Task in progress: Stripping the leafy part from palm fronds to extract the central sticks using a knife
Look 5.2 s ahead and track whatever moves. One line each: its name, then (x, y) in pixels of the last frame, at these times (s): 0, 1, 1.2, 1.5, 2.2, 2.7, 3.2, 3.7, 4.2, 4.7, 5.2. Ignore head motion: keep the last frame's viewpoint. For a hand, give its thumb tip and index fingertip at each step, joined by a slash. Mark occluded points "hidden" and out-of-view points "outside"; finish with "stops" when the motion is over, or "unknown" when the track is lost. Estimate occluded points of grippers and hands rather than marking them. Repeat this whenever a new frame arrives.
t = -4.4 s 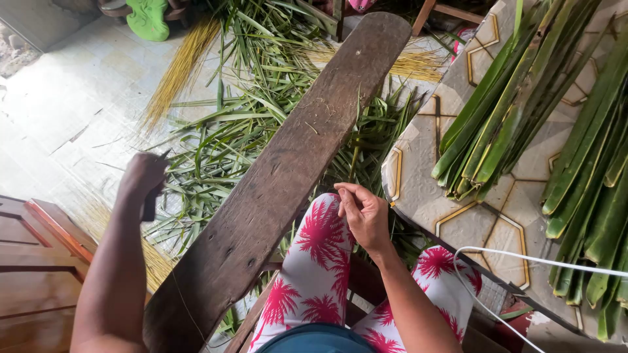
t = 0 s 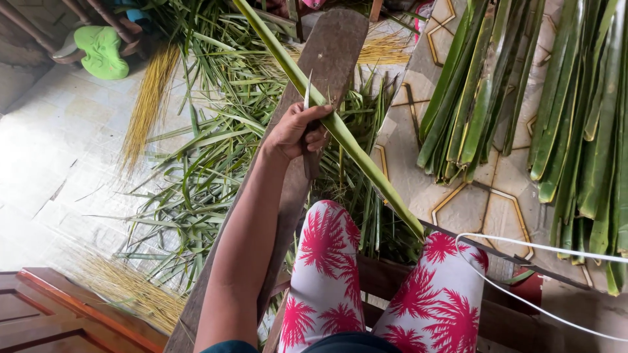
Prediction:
small knife with dark handle: (308, 120) (333, 162) (338, 183) (334, 186) (344, 189) (344, 189) (344, 190) (343, 192) (343, 194) (343, 190) (338, 184)
palm leaflet with central stick: (334, 123) (373, 99) (381, 90) (363, 87) (370, 90) (366, 88) (366, 88) (363, 87) (355, 86) (329, 88) (318, 87)
left hand: (330, 110)/(326, 116) (347, 139)/(351, 142) (350, 164)/(359, 163) (348, 163)/(359, 152) (359, 170)/(368, 158) (358, 171)/(367, 159) (357, 172)/(367, 159) (357, 173)/(365, 161) (356, 172)/(363, 160) (356, 163)/(362, 150) (349, 154)/(352, 143)
right hand: (558, 245)/(574, 205) (396, 175)/(390, 168) (387, 162)/(387, 160) (389, 155)/(385, 161) (390, 155)/(388, 160) (389, 157)/(388, 161) (389, 155)/(388, 160) (389, 155)/(389, 160) (383, 156)/(385, 160) (371, 160)/(375, 161) (369, 162)/(372, 163)

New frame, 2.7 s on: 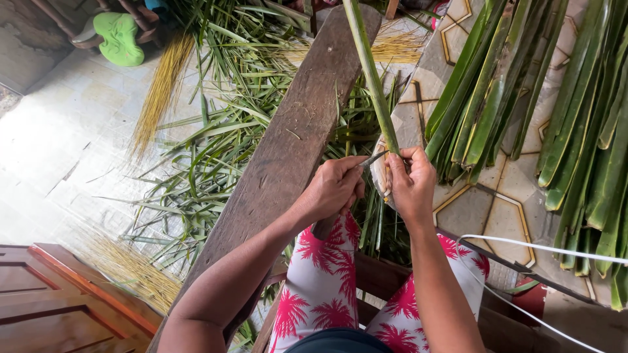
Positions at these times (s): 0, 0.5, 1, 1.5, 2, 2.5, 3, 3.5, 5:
small knife with dark handle: (343, 187) (344, 188) (343, 190) (343, 192) (343, 188) (339, 182) (319, 165) (297, 151) (275, 144)
palm leaflet with central stick: (373, 86) (373, 86) (370, 85) (362, 84) (335, 84) (325, 83) (312, 90) (294, 93) (301, 135)
left hand: (358, 170)/(369, 158) (358, 171)/(369, 158) (358, 172)/(367, 160) (357, 171)/(366, 159) (357, 161)/(365, 149) (351, 152)/(356, 142) (327, 137)/(330, 131) (299, 124)/(301, 117) (279, 116)/(287, 111)
right hand: (392, 157)/(391, 162) (392, 156)/(391, 160) (392, 155)/(392, 160) (386, 157)/(388, 160) (373, 159)/(378, 160) (371, 162)/(375, 162) (362, 169)/(367, 170) (351, 187)/(354, 189) (394, 276)/(397, 273)

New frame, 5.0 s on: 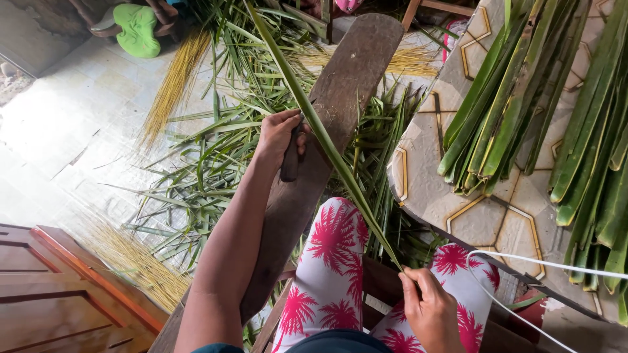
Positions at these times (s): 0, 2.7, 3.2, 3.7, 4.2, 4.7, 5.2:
small knife with dark handle: (293, 143) (292, 140) (290, 136) (296, 138) (296, 139) (343, 166) (355, 169)
palm leaflet with central stick: (320, 135) hidden hidden (394, 208) (384, 137) (387, 118) (387, 94)
left hand: (300, 116)/(307, 112) (295, 113)/(297, 109) (290, 111)/(293, 107) (300, 111)/(302, 103) (307, 116)/(305, 118) (367, 148)/(361, 155) (374, 157)/(370, 164)

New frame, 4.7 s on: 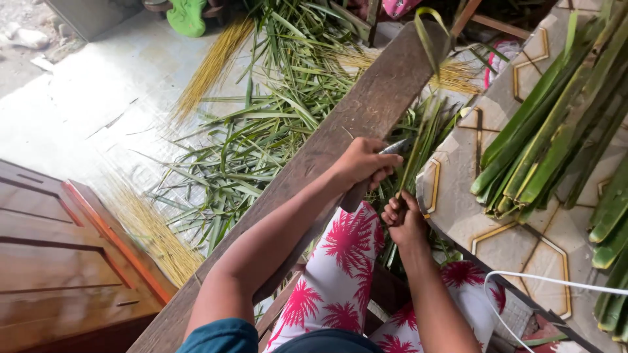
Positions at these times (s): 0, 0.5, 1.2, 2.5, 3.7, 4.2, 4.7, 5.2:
small knife with dark handle: (371, 175) (381, 179) (389, 175) (379, 196) (392, 159) (393, 183) (388, 179) (391, 183)
palm leaflet with central stick: (422, 132) (427, 107) (415, 109) (416, 151) (412, 165) (419, 191) (417, 195) (421, 198)
left hand: (399, 161)/(391, 167) (404, 170)/(397, 177) (413, 169)/(404, 172) (402, 188)/(391, 194) (416, 148)/(415, 155) (425, 186)/(416, 192) (419, 178)/(414, 182) (421, 184)/(414, 189)
right hand: (403, 187)/(400, 199) (403, 187)/(400, 199) (389, 197)/(389, 204) (394, 208)/(381, 202) (393, 322)/(391, 320) (417, 237)/(397, 241) (421, 246)/(397, 243) (436, 239)/(409, 241)

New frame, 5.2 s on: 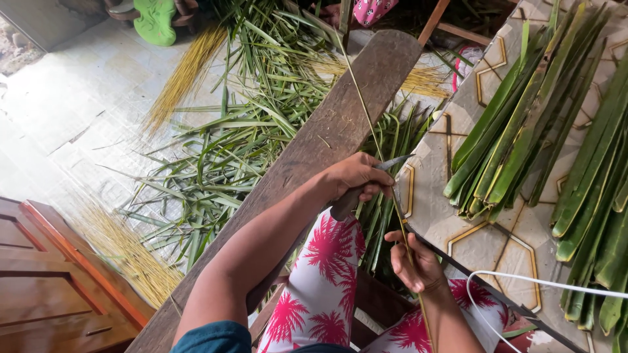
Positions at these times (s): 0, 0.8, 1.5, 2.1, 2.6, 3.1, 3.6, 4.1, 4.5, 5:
small knife with dark handle: (365, 182) (375, 202) (360, 168) (372, 179) (375, 181) (372, 190) (372, 188) (367, 176) (367, 178) (360, 167)
palm leaflet with central stick: (394, 196) (401, 214) (384, 224) (401, 208) (413, 210) (410, 211) (413, 212) (408, 206) (406, 210) (401, 208)
left hand: (394, 182)/(387, 188) (402, 209)/(399, 211) (388, 162)/(384, 165) (395, 159)/(399, 162) (395, 164)/(405, 159) (396, 174)/(407, 167) (395, 172)/(406, 164) (385, 156)/(396, 147) (388, 156)/(397, 146) (378, 145)/(386, 134)
right hand: (411, 235)/(385, 239) (410, 237)/(389, 240) (383, 200)/(352, 199) (394, 192)/(382, 207) (404, 181)/(395, 185) (406, 183)/(401, 176) (403, 181)/(400, 174) (400, 185)/(393, 177) (399, 184)/(392, 180) (393, 192)/(386, 189)

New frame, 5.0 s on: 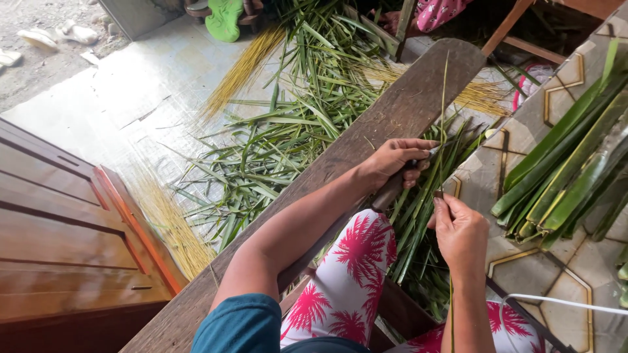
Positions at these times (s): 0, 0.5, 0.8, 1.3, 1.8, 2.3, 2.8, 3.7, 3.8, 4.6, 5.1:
small knife with dark handle: (405, 174) (397, 165) (381, 148) (367, 133) (352, 126) (346, 122) (387, 156) (406, 181) (403, 179) (419, 203) (418, 201)
palm leaflet with central stick: (444, 221) (445, 223) (442, 225) (440, 233) (441, 237) (451, 240) (458, 237) (456, 244) stops
left hand: (428, 153)/(437, 143) (418, 142)/(428, 133) (395, 123)/(400, 113) (381, 109)/(388, 99) (363, 99)/(368, 88) (355, 96)/(358, 85) (405, 133)/(410, 117) (422, 169)/(444, 147) (419, 160)/(440, 138) (445, 188)/(455, 182) (445, 188)/(452, 182)
right hand: (437, 203)/(431, 199) (437, 206)/(432, 199) (432, 210)/(427, 201) (427, 212)/(421, 204) (424, 216)/(417, 208) (435, 219)/(428, 210) (458, 201)/(445, 198) (451, 200)/(442, 197) (454, 200)/(445, 196) (457, 196)/(446, 195) (458, 196)/(444, 199)

